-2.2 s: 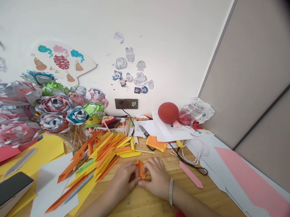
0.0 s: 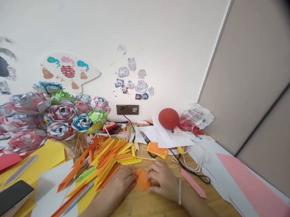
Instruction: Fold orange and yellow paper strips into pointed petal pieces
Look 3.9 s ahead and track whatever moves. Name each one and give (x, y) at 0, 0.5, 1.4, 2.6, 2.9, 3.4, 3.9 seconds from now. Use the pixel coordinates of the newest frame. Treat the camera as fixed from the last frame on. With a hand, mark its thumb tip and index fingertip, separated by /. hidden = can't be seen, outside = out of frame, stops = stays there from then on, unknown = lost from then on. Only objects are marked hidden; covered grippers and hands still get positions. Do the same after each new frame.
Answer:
orange paper strip: (142, 180) (143, 179) (142, 176) (142, 176) (140, 174) (144, 186) (144, 181)
left hand: (136, 179)/(139, 180) (135, 181)/(138, 182) (134, 181)/(133, 187) (134, 178)/(132, 182) (134, 181)/(131, 182) (135, 182)/(143, 181) (136, 181)/(139, 186)
right hand: (147, 192)/(147, 183) (149, 181)/(149, 181) (147, 183)/(149, 183) (153, 185)/(144, 182) (151, 183)/(144, 177) (145, 201)/(139, 182) (149, 184)/(149, 177)

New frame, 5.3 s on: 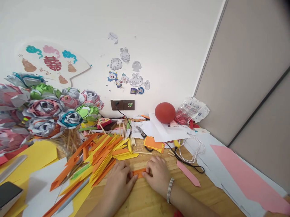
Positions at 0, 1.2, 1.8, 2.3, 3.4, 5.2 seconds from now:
orange paper strip: (139, 173) (138, 172) (137, 171) (140, 176) (139, 175) (138, 180)
left hand: (135, 174)/(131, 180) (134, 173)/(135, 178) (133, 173)/(130, 176) (133, 176)/(133, 178) (133, 176)/(132, 184) (135, 183)/(128, 188)
right hand: (143, 173)/(147, 174) (141, 174)/(144, 176) (144, 168)/(146, 168) (139, 179)/(141, 173) (146, 172)/(142, 176) (143, 178)/(141, 180)

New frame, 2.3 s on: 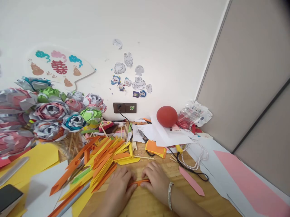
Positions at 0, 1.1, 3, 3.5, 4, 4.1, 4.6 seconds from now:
orange paper strip: (141, 181) (141, 181) (139, 186) (141, 185) (143, 177) (142, 177) (141, 175)
left hand: (134, 182)/(134, 184) (135, 182)/(133, 190) (137, 190)/(129, 195) (135, 185)/(130, 195) (132, 181)/(131, 187) (131, 179)/(132, 184) (130, 176)/(131, 182)
right hand: (140, 185)/(143, 179) (147, 178)/(143, 182) (145, 184)/(142, 187) (147, 186)/(148, 188) (151, 178)/(156, 184) (150, 177)/(157, 185) (150, 174)/(152, 184)

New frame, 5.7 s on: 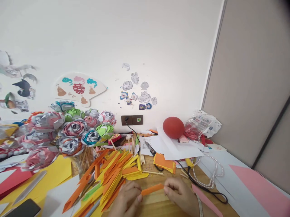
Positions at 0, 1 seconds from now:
orange paper strip: (152, 189) (152, 197)
left hand: (143, 194)/(144, 202) (147, 198)/(140, 210)

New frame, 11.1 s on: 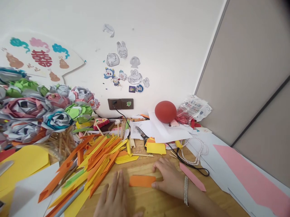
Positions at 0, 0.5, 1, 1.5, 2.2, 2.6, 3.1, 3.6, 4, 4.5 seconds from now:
orange paper strip: (142, 181) (140, 183) (139, 186) (140, 190) (141, 189) (141, 188) (141, 185) (142, 187) (139, 185) (134, 186)
left hand: (140, 207)/(127, 177) (131, 192)/(138, 189) (136, 197)/(133, 203) (136, 201)/(136, 208) (136, 198)/(136, 204) (139, 195)/(136, 200) (138, 196)/(137, 201) (138, 196)/(136, 200) (131, 182)/(126, 186) (129, 179)/(132, 176)
right hand: (152, 186)/(153, 174) (147, 183)/(142, 182) (145, 181)/(141, 187) (145, 202)/(146, 201) (144, 199)/(146, 194) (146, 192)/(147, 194) (141, 205)/(144, 193) (149, 184)/(150, 181) (142, 208)/(147, 184) (140, 194)/(141, 183)

